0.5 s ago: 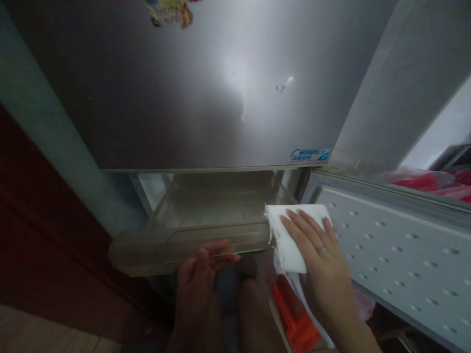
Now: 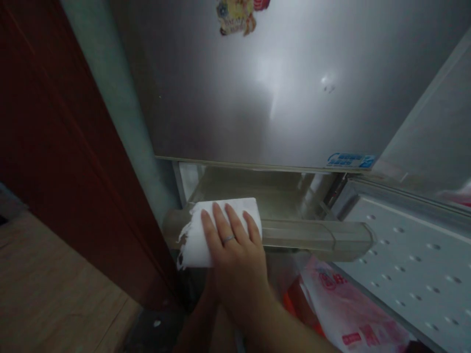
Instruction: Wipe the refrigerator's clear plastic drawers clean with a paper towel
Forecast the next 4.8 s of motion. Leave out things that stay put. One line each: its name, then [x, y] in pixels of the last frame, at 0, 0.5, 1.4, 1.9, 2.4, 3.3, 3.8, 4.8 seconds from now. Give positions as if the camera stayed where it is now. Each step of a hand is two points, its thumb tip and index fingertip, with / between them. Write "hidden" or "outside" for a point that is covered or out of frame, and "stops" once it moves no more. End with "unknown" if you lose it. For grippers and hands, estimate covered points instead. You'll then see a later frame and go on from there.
folded white paper towel: [219, 231] [205, 230] [332, 245] [184, 233] [270, 241] [224, 232] [210, 234] [298, 238]
right hand: [210, 237]/[204, 212] [196, 237]/[188, 211] [323, 267]/[314, 230] [169, 248]/[161, 218] [281, 248]/[252, 223] [223, 242]/[208, 215] [211, 242]/[193, 220] [299, 256]/[281, 221]

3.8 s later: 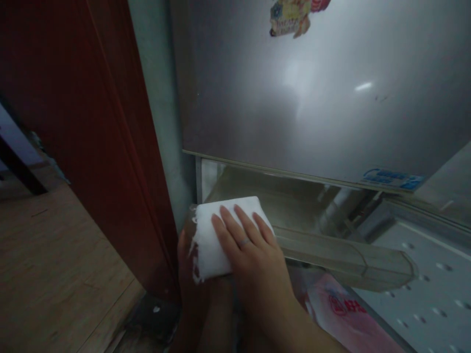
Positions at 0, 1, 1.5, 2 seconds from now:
folded white paper towel: [230, 235] [324, 255] [191, 219] [290, 250]
right hand: [230, 243]/[214, 218] [322, 275]/[307, 234] [178, 222]/[183, 199] [301, 259]/[269, 228]

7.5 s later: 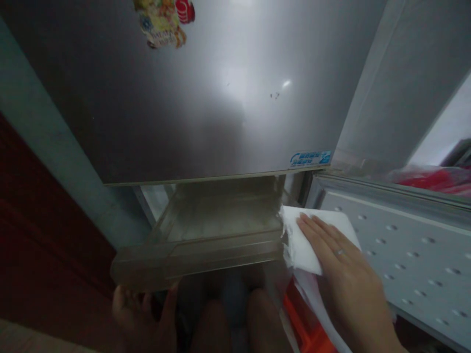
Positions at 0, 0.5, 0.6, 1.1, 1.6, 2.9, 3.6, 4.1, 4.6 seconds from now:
folded white paper towel: [319, 238] [153, 267] [128, 270] [234, 255] [333, 232] [248, 258] [294, 242] [116, 271] [259, 254]
right hand: [325, 253]/[300, 224] [135, 279]/[144, 243] [107, 283]/[122, 244] [235, 262]/[215, 238] [342, 252]/[316, 219] [255, 265]/[227, 242] [299, 259]/[276, 227] [93, 289]/[114, 245] [263, 261]/[239, 237]

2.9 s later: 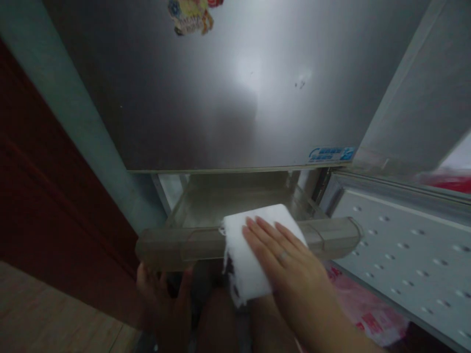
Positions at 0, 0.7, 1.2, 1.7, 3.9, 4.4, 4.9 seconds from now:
folded white paper towel: [263, 249] [310, 238] [140, 249] [273, 246] [346, 244] [303, 253] [164, 258]
left hand: [192, 263]/[157, 250] [193, 262]/[148, 250] [171, 237]/[178, 217] [192, 262]/[155, 247] [194, 262]/[146, 251] [195, 263]/[145, 256] [191, 244]/[175, 228]
right hand: [270, 256]/[242, 232] [314, 255]/[291, 222] [122, 262]/[138, 226] [278, 254]/[254, 229] [342, 262]/[330, 231] [294, 276]/[285, 241] [144, 278]/[138, 244]

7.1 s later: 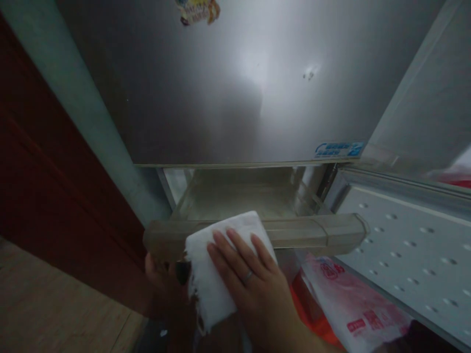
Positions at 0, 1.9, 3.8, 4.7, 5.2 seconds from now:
folded white paper towel: [228, 266] [259, 254] [276, 258] [265, 260] [163, 251]
left hand: [189, 253]/[158, 240] [202, 253]/[153, 244] [202, 253]/[153, 243] [202, 254]/[151, 243] [201, 234]/[190, 224]
right hand: [225, 281]/[209, 248] [263, 265]/[240, 235] [280, 272]/[260, 238] [257, 275]/[241, 242] [133, 274]/[134, 235]

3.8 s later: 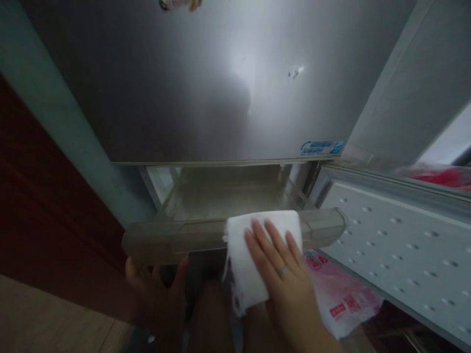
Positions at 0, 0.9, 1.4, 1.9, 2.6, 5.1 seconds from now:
folded white paper towel: [263, 254] [253, 257] [145, 254] [256, 253] [287, 254] [199, 274]
left hand: [189, 254]/[135, 246] [190, 255]/[133, 247] [187, 235]/[175, 225] [187, 254]/[134, 247] [191, 253]/[137, 243] [179, 287]/[167, 255]
right hand: [267, 268]/[248, 235] [245, 272]/[229, 240] [110, 282]/[111, 239] [247, 273]/[226, 245] [290, 257]/[273, 232] [193, 284]/[183, 253]

